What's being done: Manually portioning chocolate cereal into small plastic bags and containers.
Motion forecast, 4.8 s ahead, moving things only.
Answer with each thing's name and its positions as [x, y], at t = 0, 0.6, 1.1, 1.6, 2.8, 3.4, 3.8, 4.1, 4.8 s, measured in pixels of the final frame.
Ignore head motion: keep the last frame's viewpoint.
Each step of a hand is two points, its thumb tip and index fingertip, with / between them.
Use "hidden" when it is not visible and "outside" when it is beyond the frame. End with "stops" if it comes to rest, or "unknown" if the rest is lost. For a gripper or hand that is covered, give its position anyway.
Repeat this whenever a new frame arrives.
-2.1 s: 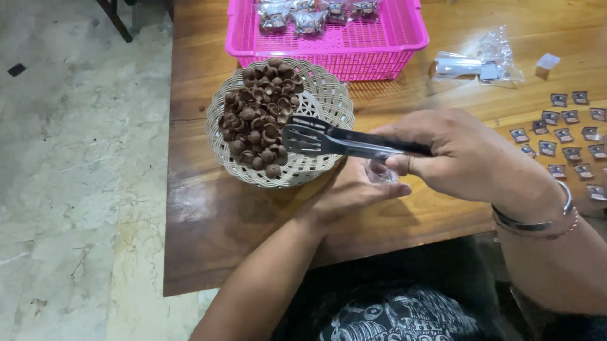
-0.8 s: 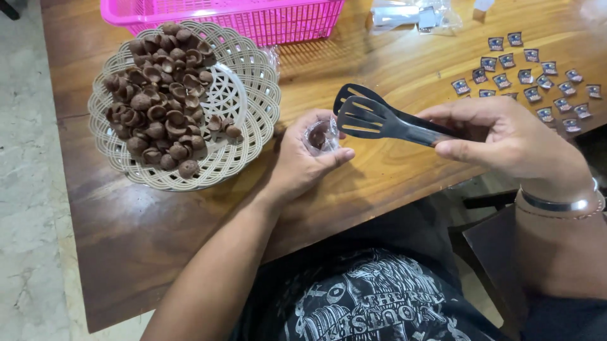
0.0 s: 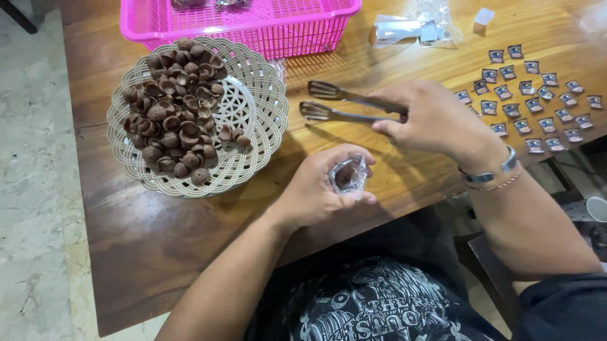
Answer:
metal slotted tongs: [356, 106] [407, 143] [335, 150] [329, 87] [383, 91] [341, 91] [285, 108] [303, 95] [363, 78]
small clear plastic bag: [348, 175] [338, 166] [337, 162] [336, 157] [320, 147] stops
left hand: [375, 202]/[372, 165] [369, 189]/[364, 149] [360, 179]/[357, 168] [361, 174]/[360, 151] [350, 167]/[342, 132] [353, 165]/[348, 132] stops
right hand: [376, 128]/[368, 97] [446, 158]/[423, 133] [359, 168]/[348, 148] [360, 146]/[337, 110] [424, 112]/[389, 79] [379, 120]/[346, 75] [326, 117]/[296, 91] [341, 115]/[309, 85] [400, 108]/[371, 67]

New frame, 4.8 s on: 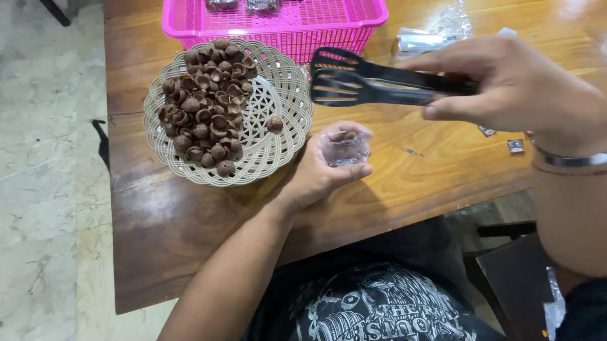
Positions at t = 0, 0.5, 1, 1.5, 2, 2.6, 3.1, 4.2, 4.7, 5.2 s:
metal slotted tongs: [389, 85] [335, 105] [415, 107] [289, 123] [285, 121] [327, 106] [418, 115] [308, 119] [329, 99] [415, 108]
right hand: [422, 115]/[396, 75] [379, 115]/[346, 93] [451, 131]/[421, 87] [321, 149]/[298, 95] [323, 139]/[293, 99] [362, 127]/[338, 97] [459, 133]/[429, 94] [341, 131]/[313, 96] [367, 121]/[341, 93] [451, 129]/[416, 91]

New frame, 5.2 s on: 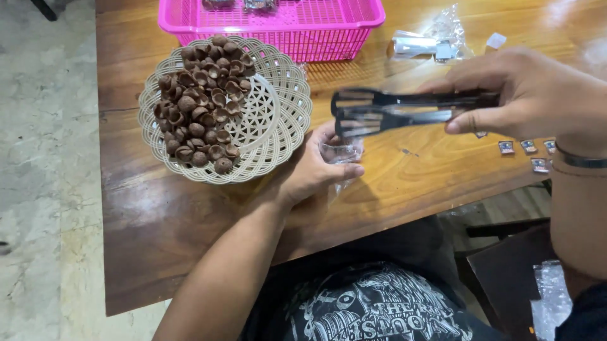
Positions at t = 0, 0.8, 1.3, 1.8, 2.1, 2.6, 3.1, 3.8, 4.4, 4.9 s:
metal slotted tongs: [413, 109] [284, 138] [362, 104] [413, 110] [327, 109] [303, 107] [398, 111] [308, 105] [414, 111] [436, 101]
small clear plastic bag: [340, 153] [337, 162] [342, 154] [339, 155] [341, 152] [339, 153] [341, 156] [338, 152] [343, 161] [355, 173]
left hand: [363, 171]/[356, 132] [361, 168]/[362, 133] [361, 174]/[363, 135] [362, 171]/[353, 140] [362, 172]/[364, 134] [361, 172]/[360, 135] [360, 174]/[354, 136] [360, 169]/[356, 131] [360, 174]/[357, 134] [353, 156]/[371, 140]
right hand: [448, 130]/[414, 93] [327, 154]/[299, 123] [397, 129]/[370, 94] [446, 135]/[419, 95] [357, 133]/[333, 88] [343, 114]/[316, 94] [435, 129]/[406, 99] [347, 114]/[324, 92] [449, 131]/[418, 93] [444, 129]/[453, 101]

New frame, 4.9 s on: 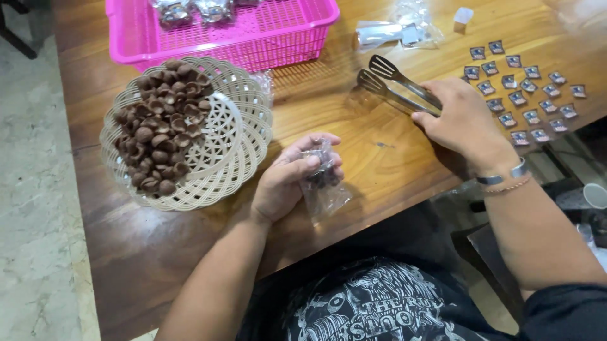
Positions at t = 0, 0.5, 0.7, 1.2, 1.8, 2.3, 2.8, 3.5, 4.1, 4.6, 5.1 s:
metal slotted tongs: [403, 90] [412, 97] [412, 97] [412, 97] [412, 97] [412, 97] [412, 97] [332, 77] [237, 102] [270, 88] [374, 99]
small clear plastic bag: [322, 178] [327, 192] [335, 174] [336, 189] [329, 183] [331, 169] [327, 167] [315, 149] [311, 155] [309, 151] [304, 151]
left hand: [316, 162]/[336, 142] [331, 174]/[344, 138] [319, 158]/[324, 132] [326, 155]/[325, 161] [329, 162]/[329, 137] [342, 188]/[344, 146] [339, 177]/[341, 141] [324, 148]/[320, 132] [321, 146]/[317, 132] [322, 155]/[318, 131] [315, 155]/[314, 127]
right hand: [414, 117]/[421, 87] [332, 172]/[333, 170] [341, 152]/[342, 156] [340, 184]/[347, 182] [341, 171]/[342, 177] [338, 162]/[344, 173] [343, 156]/[351, 137] [351, 106]/[334, 67] [266, 115]/[242, 86] [304, 103]/[279, 87] [402, 109]/[374, 84]

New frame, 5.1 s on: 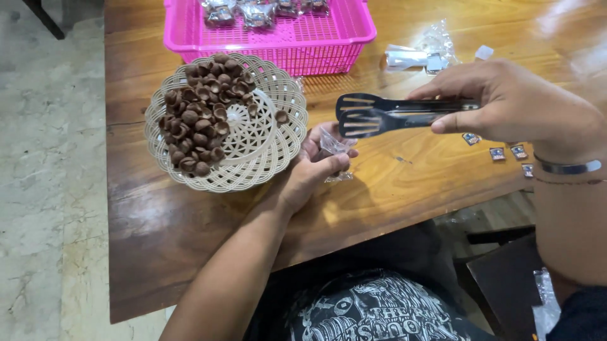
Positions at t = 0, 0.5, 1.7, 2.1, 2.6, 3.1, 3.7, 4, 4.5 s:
metal slotted tongs: [406, 114] [343, 96] [314, 92] [314, 99] [399, 123] [430, 118] [437, 127] stops
small clear plastic bag: [334, 153] [336, 151] [338, 149] [337, 151] [341, 155] [344, 154] [343, 158] [342, 164] [350, 165]
left hand: [346, 158]/[345, 133] [348, 159]/[346, 133] [345, 156]/[345, 130] [346, 157]/[346, 131] [343, 164]/[348, 131] [341, 154]/[353, 131] [354, 177]/[351, 133] [353, 174]/[347, 130] [351, 166]/[345, 130]
right hand: [433, 125]/[409, 100] [370, 111]/[352, 77] [342, 105]/[325, 77] [348, 105]/[331, 94] [430, 132]/[407, 103] [445, 139]/[445, 112] [355, 155]/[354, 148] [349, 154]/[350, 143] [356, 148]/[352, 151]

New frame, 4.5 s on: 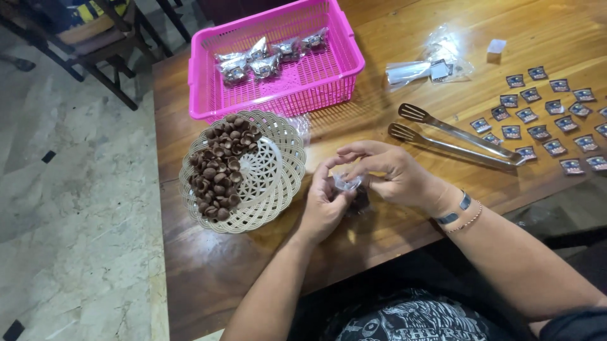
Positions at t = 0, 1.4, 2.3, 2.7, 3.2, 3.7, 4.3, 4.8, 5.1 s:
small clear plastic bag: [351, 191] [351, 194] [340, 179] [347, 175] [345, 174] [341, 178] [344, 178] [342, 179] [346, 184]
left hand: [355, 190]/[346, 157] [362, 196]/[349, 167] [350, 172]/[344, 165] [353, 185]/[344, 166] [351, 187]/[346, 163] [347, 188]/[343, 167] [341, 180]/[345, 167] [344, 179]/[343, 170] [348, 179]/[345, 177]
right hand: [350, 177]/[346, 180] [354, 191]/[350, 185] [349, 183]/[348, 170] [351, 161]/[354, 160] [347, 175]/[344, 161] [347, 176]/[347, 172] [345, 176]/[352, 180] stops

